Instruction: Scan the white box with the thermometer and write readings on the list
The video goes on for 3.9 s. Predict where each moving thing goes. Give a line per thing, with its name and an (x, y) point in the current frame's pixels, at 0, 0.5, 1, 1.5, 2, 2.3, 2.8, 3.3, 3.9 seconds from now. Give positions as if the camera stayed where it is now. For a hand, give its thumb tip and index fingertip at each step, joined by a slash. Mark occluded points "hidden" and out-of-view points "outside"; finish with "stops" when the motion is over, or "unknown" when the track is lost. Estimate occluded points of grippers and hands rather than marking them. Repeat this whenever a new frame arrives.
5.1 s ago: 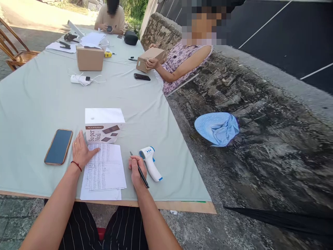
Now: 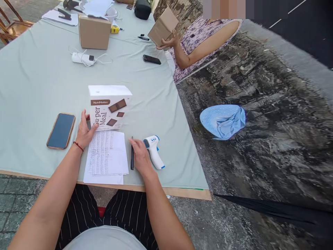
white and blue infrared thermometer: (154, 151) (149, 143) (112, 132) (110, 132) (116, 135) (147, 140) (152, 145) stops
black pen: (132, 153) (132, 149) (132, 149) (132, 149) (132, 149) (132, 149) (134, 150) (137, 160) (128, 152)
left hand: (98, 124)/(85, 108) (93, 119)/(91, 113) (95, 122)/(93, 114) (95, 122)/(93, 115) (95, 124)/(87, 112) (94, 124)/(87, 110) (95, 127)/(89, 114) (102, 140)/(84, 116) (106, 147)/(86, 119)
right hand: (135, 148)/(126, 139) (144, 147)/(148, 144) (107, 135)/(105, 138) (107, 135)/(106, 139) (111, 141)/(108, 141) (140, 146)/(148, 140) (128, 147)/(131, 139) (126, 152)/(123, 147) (115, 152)/(113, 153)

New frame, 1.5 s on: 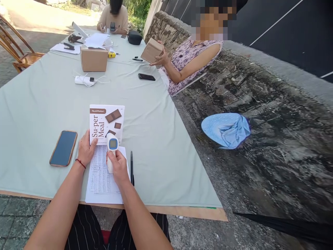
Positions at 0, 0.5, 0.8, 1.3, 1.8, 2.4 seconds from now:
white and blue infrared thermometer: (112, 149) (117, 153) (149, 155) (155, 160) stops
black pen: (132, 167) (132, 167) (132, 167) (136, 167) (137, 180) (129, 171)
left hand: (97, 138)/(96, 131) (97, 139)/(90, 128) (97, 139)/(90, 127) (97, 142)/(92, 130) (105, 154)/(87, 132) (109, 162)/(89, 134)
right hand: (109, 151)/(108, 154) (113, 157)/(110, 157) (143, 160)/(150, 154) (131, 162)/(133, 153) (128, 167)/(126, 163) (118, 168)/(116, 168)

